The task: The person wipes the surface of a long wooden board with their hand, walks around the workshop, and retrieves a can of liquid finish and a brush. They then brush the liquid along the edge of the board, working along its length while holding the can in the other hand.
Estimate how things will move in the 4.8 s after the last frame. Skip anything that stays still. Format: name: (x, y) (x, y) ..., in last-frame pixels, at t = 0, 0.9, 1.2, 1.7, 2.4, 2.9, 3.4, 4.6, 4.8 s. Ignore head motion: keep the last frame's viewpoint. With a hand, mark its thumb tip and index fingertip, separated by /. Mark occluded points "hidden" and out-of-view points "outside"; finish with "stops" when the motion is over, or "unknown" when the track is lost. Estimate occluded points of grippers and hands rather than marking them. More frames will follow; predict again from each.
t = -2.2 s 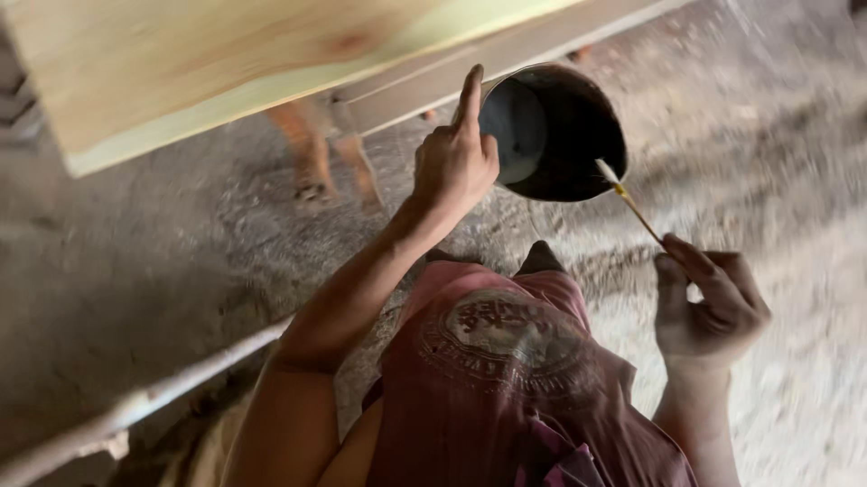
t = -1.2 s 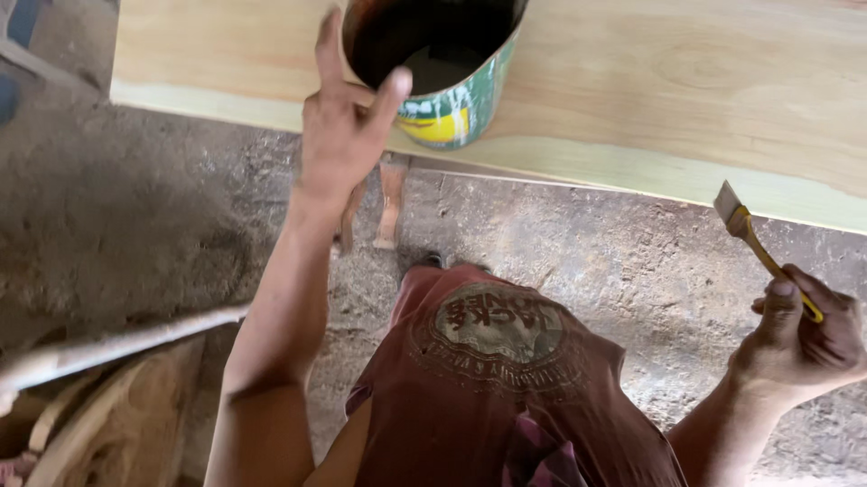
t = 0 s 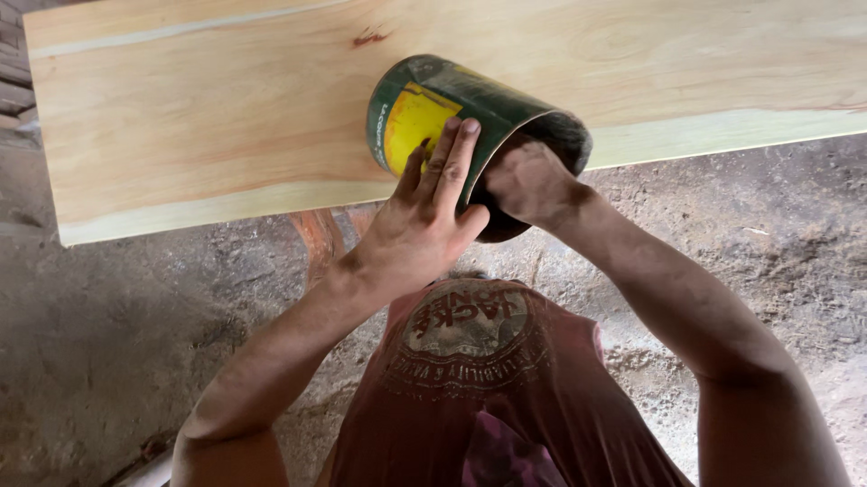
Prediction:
green and yellow metal can: (474, 138) (452, 110) (400, 111) (344, 126) (331, 132) (235, 147) (133, 137) outside outside
yellow-handled paintbrush: hidden (738, 168) (662, 160) (730, 155) (715, 136) (557, 124) (239, 183) (200, 15) (156, 35)
left hand: (480, 211)/(451, 213) (450, 201)/(417, 188) (405, 213)/(375, 196) (360, 234)/(326, 227) (364, 224)/(316, 202) (266, 231)/(201, 232) (157, 201)/(127, 222) outside outside
right hand: (496, 176)/(497, 177) (784, 184)/(775, 186) (687, 163)/(675, 168) (778, 148)/(755, 164) (753, 127)/(733, 133) (575, 125)/(582, 125) (238, 182)/(218, 172) (216, 21)/(205, 24) (165, 50)/(151, 39)

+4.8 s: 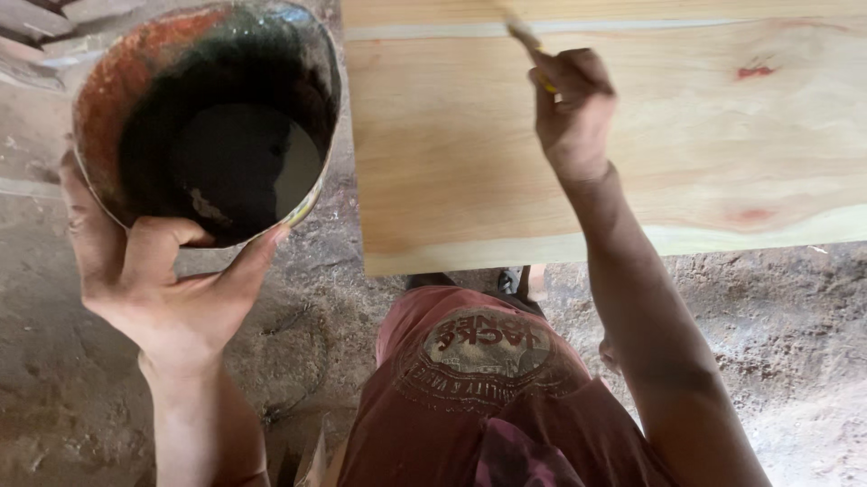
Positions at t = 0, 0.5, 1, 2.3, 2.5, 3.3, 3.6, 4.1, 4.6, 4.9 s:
green and yellow metal can: (207, 124) (207, 160) (191, 193) (277, 125) (260, 108) (188, 139) (193, 160) (169, 206) (202, 206) (188, 202)
yellow-handled paintbrush: (536, 57) (520, 51) (430, 40) (667, 38) (605, 34) (726, 24) (763, 10) outside (296, 104) (264, 194)
left hand: (266, 223)/(205, 231) (248, 228)/(199, 239) (242, 247)/(188, 261) (304, 220)/(257, 222) (296, 208)/(244, 200) (209, 262)/(192, 255) (228, 254)/(197, 249) (214, 248)/(165, 266) (247, 254)/(199, 265) (257, 257)/(212, 266)
right hand: (534, 72)/(531, 61) (523, 81)/(519, 81) (433, 68)/(426, 53) (670, 54)/(664, 47) (606, 54)/(605, 43) (744, 36)/(733, 35) (779, 31)/(769, 27) outside unknown

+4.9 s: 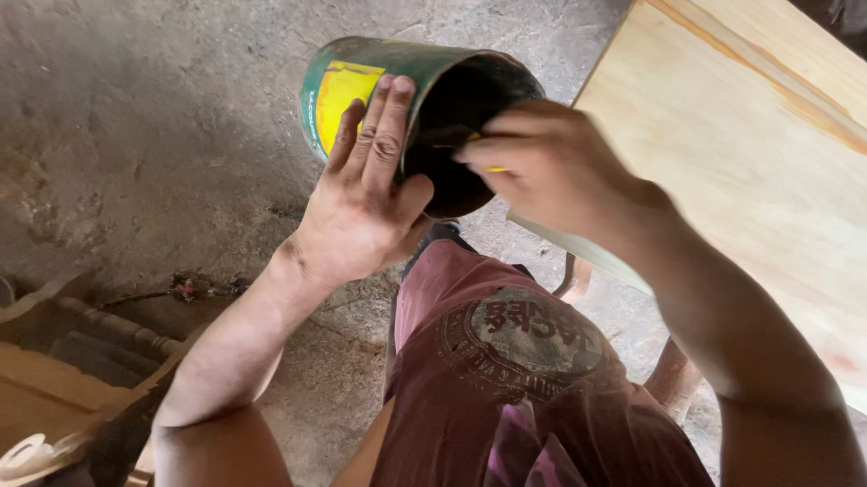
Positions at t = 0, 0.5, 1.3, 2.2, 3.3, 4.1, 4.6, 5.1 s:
green and yellow metal can: (413, 119) (481, 77) outside outside outside outside outside outside
yellow-handled paintbrush: (474, 149) (575, 118) (605, 229) (583, 112) (586, 27) outside (663, 122) outside
left hand: (434, 201)/(401, 189) (461, 167)/(420, 136) (448, 53)/outside outside outside outside unknown
right hand: (481, 163)/(480, 165) (583, 120)/(577, 115) (629, 250)/(625, 249) (606, 116)/(595, 126) (578, 29)/(565, 47) outside (707, 138)/(698, 147) outside

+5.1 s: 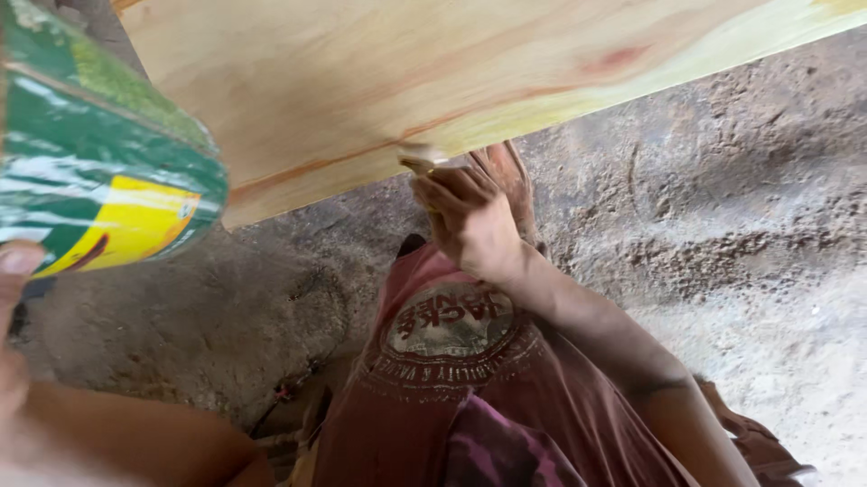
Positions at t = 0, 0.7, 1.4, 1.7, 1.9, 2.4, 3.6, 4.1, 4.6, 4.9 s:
green and yellow metal can: (98, 162) (270, 225) (546, 225) (528, 220) (495, 196) (432, 207) (401, 242) (394, 243) (392, 248) (391, 263)
yellow-handled paintbrush: (423, 168) (717, 75) (630, 134) (586, 164) (706, 34) (640, 34) outside outside outside (554, 123)
left hand: (125, 257)/(61, 284) (339, 284)/(285, 314) (588, 291)/(567, 306) (577, 279)/(542, 287) (551, 252)/(504, 258) (463, 257)/(424, 276) (441, 294)/(405, 319) (435, 292)/(403, 321) (432, 290)/(400, 315) (438, 302)/(400, 333)
right hand: (439, 192)/(426, 188) (763, 49)/(747, 59) (546, 209)/(548, 206) (593, 160)/(587, 153) outside/(751, 5) (681, 18)/(672, 14) outside outside outside (572, 140)/(565, 139)

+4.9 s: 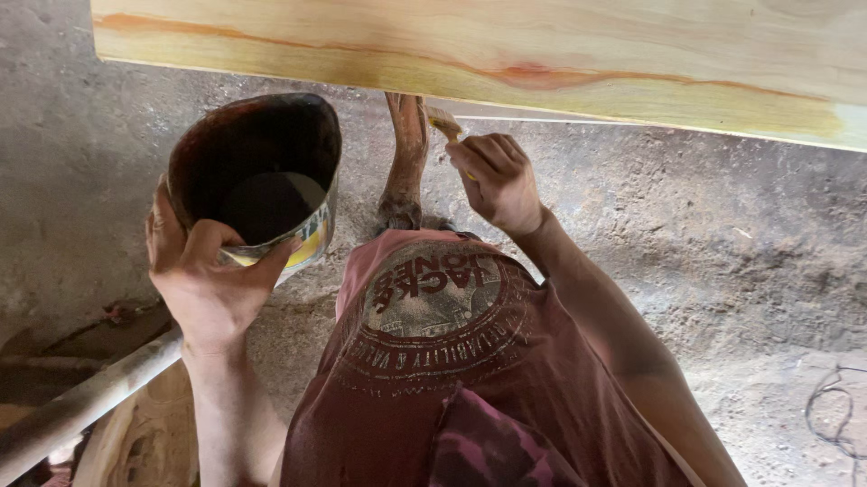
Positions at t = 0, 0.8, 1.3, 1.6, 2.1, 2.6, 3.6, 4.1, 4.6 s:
green and yellow metal can: (255, 183) (244, 218) (248, 215) (249, 207) (259, 217) (272, 231) (231, 213) (548, 167) (820, 168)
yellow-handled paintbrush: (452, 135) (483, 91) (472, 79) (539, 58) (290, 28) (284, 27) (483, 40) (824, 208) hidden
left hand: (288, 239)/(235, 248) (281, 255)/(229, 271) (290, 254)/(235, 266) (289, 253)/(231, 265) (301, 265)/(241, 275) (307, 277)/(258, 286) (261, 277)/(208, 274) (525, 231)/(504, 221) (768, 234)/(756, 229)
right hand: (462, 156)/(457, 153) (472, 98)/(466, 101) (486, 77)/(483, 72) (541, 31)/(535, 35) (321, 36)/(292, 26) (293, 37)/(285, 33) (494, 34)/(493, 24) (846, 215)/(845, 205) (741, 200)/(729, 207)

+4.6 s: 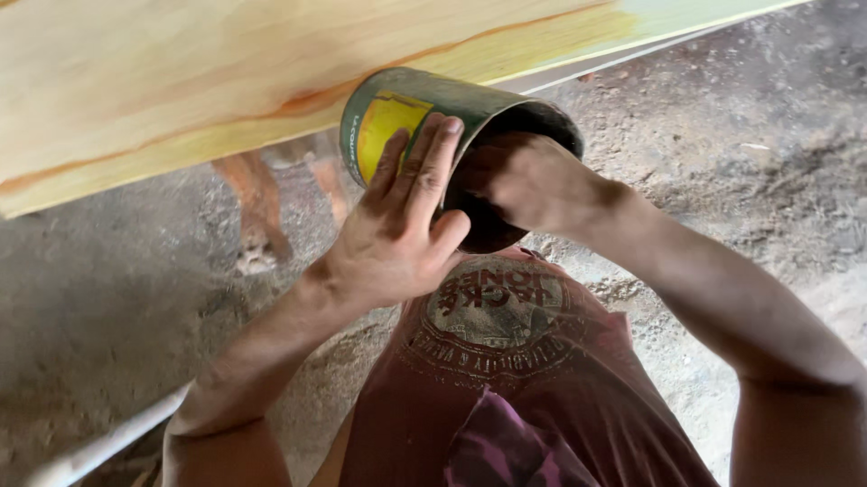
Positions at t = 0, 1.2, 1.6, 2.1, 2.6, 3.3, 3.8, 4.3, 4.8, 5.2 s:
green and yellow metal can: (458, 146) (574, 128) (500, 164) (481, 171) (480, 166) (465, 174) (499, 167) (536, 139) (541, 149) (584, 146)
yellow-handled paintbrush: hidden (649, 18) outside (668, 5) (570, 62) (537, 90) (771, 4) outside outside (706, 60)
left hand: (455, 215)/(427, 217) (598, 189)/(560, 185) (526, 214)/(493, 223) (505, 220)/(470, 224) (501, 213)/(463, 216) (490, 221)/(449, 223) (518, 216)/(477, 210) (548, 194)/(511, 186) (551, 206)/(522, 194) (604, 208)/(562, 189)
right hand: (493, 177)/(496, 185) (675, 1)/(666, 2) outside outside/(673, 12) (583, 53)/(573, 54) (546, 84)/(542, 83) (775, 2)/(757, 14) outside outside/(866, 16) (716, 61)/(712, 59)

